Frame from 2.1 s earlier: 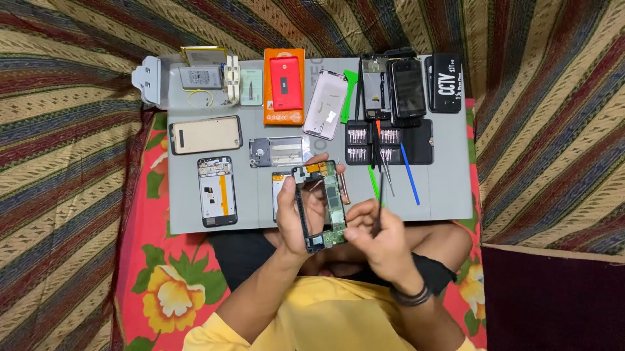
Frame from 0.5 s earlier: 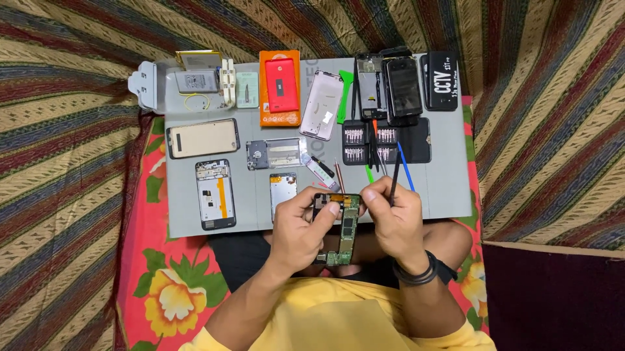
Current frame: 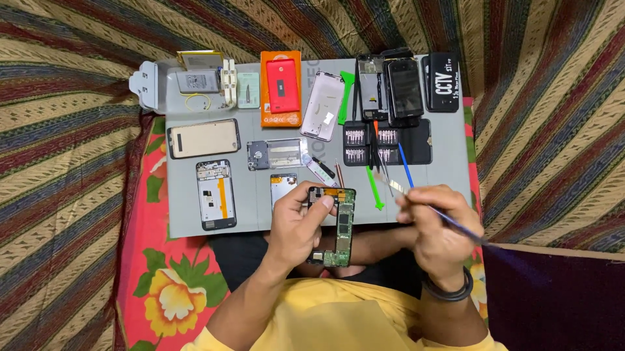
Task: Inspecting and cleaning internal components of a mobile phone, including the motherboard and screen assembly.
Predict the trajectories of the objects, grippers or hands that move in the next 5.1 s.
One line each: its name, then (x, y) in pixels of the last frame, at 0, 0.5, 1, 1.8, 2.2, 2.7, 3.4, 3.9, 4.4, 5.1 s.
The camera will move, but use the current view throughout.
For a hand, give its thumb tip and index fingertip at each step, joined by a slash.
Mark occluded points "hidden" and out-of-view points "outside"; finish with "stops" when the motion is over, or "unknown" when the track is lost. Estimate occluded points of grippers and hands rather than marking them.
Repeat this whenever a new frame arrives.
black phone frame with green motherboard: (332, 226) (334, 225) (335, 224) (335, 218) (335, 216) stops
long dark blue paintbrush: (461, 230) (444, 250) (446, 249) (443, 251) (431, 253) (429, 256) stops
right hand: (411, 197)/(412, 198) (385, 214)/(379, 207) (387, 213)/(380, 210) (380, 220)/(380, 214) (373, 217)/(374, 212) (372, 217)/(372, 212) (372, 216)/(373, 211) (371, 219)/(372, 214) (368, 216)/(370, 211) (369, 216)/(366, 212)

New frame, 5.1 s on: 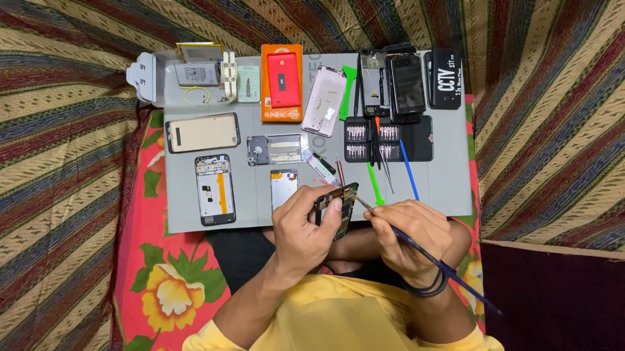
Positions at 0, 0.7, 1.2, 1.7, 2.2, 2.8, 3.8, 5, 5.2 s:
black phone frame with green motherboard: (337, 210) (336, 209) (337, 210) (334, 212) (330, 212) (331, 210) (328, 208) (322, 198) (319, 195)
long dark blue paintbrush: (427, 254) (428, 250) (429, 252) (447, 254) (436, 250) (414, 251) (424, 246) (404, 253) (400, 247)
left hand: (337, 197)/(340, 191) (336, 197)/(339, 189) (337, 199)/(340, 191) (324, 193)/(334, 186) (321, 188)/(328, 185) (326, 191)/(332, 189) (324, 189)/(329, 189) (317, 179)/(321, 170) (314, 176)/(318, 167)
right hand: (371, 213)/(368, 210) (370, 214)/(369, 210) (377, 215)/(370, 207) (392, 216)/(383, 216) (378, 213)/(374, 213) (363, 212)/(361, 212) (371, 212)/(366, 215) (357, 219)/(354, 218) (355, 221)/(354, 231)

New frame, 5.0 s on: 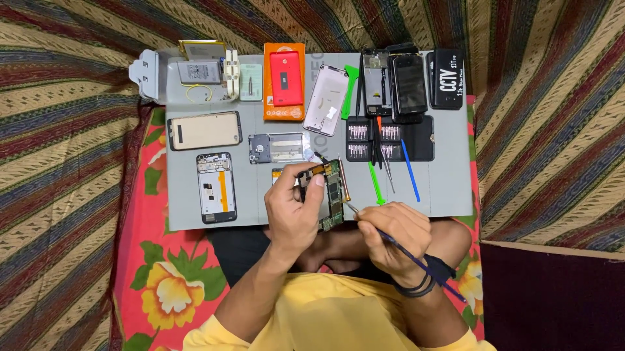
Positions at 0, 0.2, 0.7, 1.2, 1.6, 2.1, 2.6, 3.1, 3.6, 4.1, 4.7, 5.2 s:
black phone frame with green motherboard: (323, 196) (321, 194) (317, 190) (318, 191) (309, 185) (309, 193) (296, 198) (297, 198) stops
long dark blue paintbrush: (405, 252) (401, 246) (398, 252) (399, 250) (394, 230) (395, 213) (440, 241) (431, 237) (412, 249) (411, 233) (404, 245) (398, 239)
left hand: (319, 177)/(322, 168) (316, 175)/(320, 165) (311, 171)/(316, 164) (312, 171)/(316, 163) (291, 162)/(298, 155) (292, 185)/(289, 140) (264, 194)/(277, 150) (273, 193)/(278, 152) (271, 189)/(272, 150) (276, 192)/(270, 152) (281, 193)/(268, 153) (284, 194)/(269, 154)
right hand: (359, 217)/(355, 217) (357, 220)/(355, 229) (354, 225)/(351, 229) (358, 222)/(353, 228) (366, 204)/(366, 198) (358, 204)/(360, 197) (383, 213)/(368, 210) (373, 209)/(360, 212) (355, 223)/(343, 223) (357, 215)/(346, 223) (349, 222)/(341, 229) (346, 216)/(336, 224)

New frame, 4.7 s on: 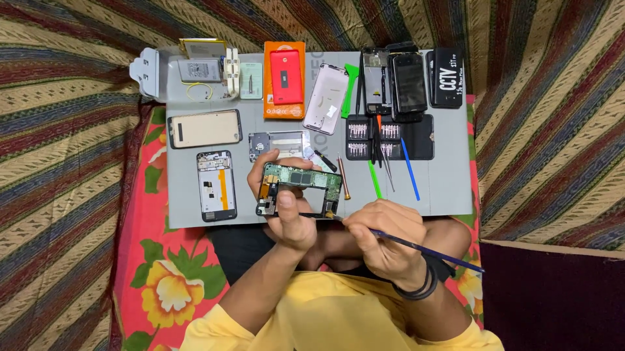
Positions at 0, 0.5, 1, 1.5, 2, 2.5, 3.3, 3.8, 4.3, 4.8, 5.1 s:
long dark blue paintbrush: (405, 243) (399, 238) (402, 246) (421, 243) (413, 244) (403, 217) (423, 225) (445, 249) (433, 230) (430, 226) (439, 217)
left hand: (282, 192)/(269, 151) (285, 192)/(269, 153) (286, 195)/(271, 155) (284, 191)/(270, 153) (282, 187)/(270, 151) (293, 204)/(275, 161) (262, 180)/(276, 146) (263, 182)/(275, 147) (269, 190)/(278, 152) (271, 194)/(278, 154) (264, 191)/(277, 150)
right hand: (350, 221)/(342, 227) (348, 214)/(337, 223) (348, 219)/(339, 229) (373, 211)/(354, 212) (363, 220)/(348, 222) (358, 205)/(346, 219) (358, 209)/(353, 218) (396, 205)/(382, 198) (380, 199)/(366, 201) (375, 201)/(363, 208) (382, 207)/(368, 219)

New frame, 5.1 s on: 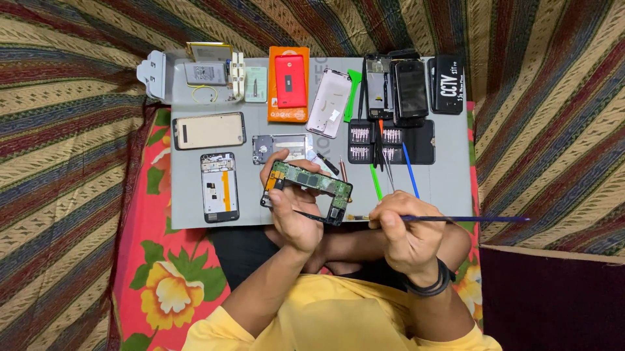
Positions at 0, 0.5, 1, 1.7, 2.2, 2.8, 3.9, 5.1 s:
black phone frame with green motherboard: (307, 193) (304, 192) (312, 195) (324, 195) (322, 197) (326, 195) (329, 216) (337, 207)
long dark blue paintbrush: (439, 218) (414, 238) (401, 244) (385, 247) (397, 240) (400, 238) (382, 252) (393, 244)
left hand: (267, 191)/(280, 152) (244, 222)/(278, 150) (251, 231)/(294, 152) (268, 220)/(325, 160) (266, 222)/(321, 159) (277, 220)/(331, 162) (320, 192)/(335, 177) (306, 195)/(316, 183)
right hand: (383, 208)/(369, 220) (359, 219)/(349, 227) (347, 227)/(338, 235) (325, 223)/(312, 215) (334, 218)/(320, 212) (337, 216)/(324, 213) (352, 247)/(361, 237) (362, 241)/(369, 228)

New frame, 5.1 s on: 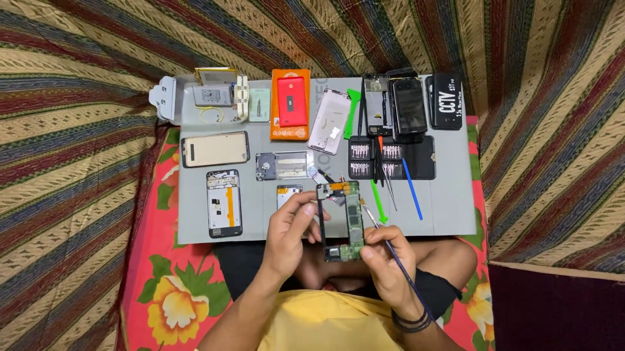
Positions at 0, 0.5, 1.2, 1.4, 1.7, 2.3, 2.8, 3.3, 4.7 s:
black phone frame with green motherboard: (341, 221) (326, 212) (433, 162) (433, 162) (433, 162) (428, 163) (429, 162) (426, 165) (391, 182)
long dark blue paintbrush: (395, 258) (381, 247) (469, 204) (455, 199) (455, 202) (438, 186) (440, 180) (457, 188) (414, 224)
silver-backed screen panel with orange flex cable: (287, 198) (287, 198) (287, 198) (287, 198) (287, 198) (290, 204) (290, 207) (289, 206) (327, 210)
left hand: (309, 209)/(319, 197) (311, 219)/(317, 211) (256, 198)/(254, 202) (255, 196)/(257, 191) (308, 219)/(273, 190) (301, 214)/(271, 186) (302, 218)/(275, 183) (299, 214)/(279, 176) (330, 206)/(305, 167)
right hand: (365, 255)/(372, 241) (350, 239)/(353, 227) (452, 184)/(457, 181) (445, 180)/(450, 178) (449, 181)/(453, 179) (419, 177)/(450, 168) (421, 178)/(449, 162) (442, 171)/(445, 164) (386, 194)/(390, 185)

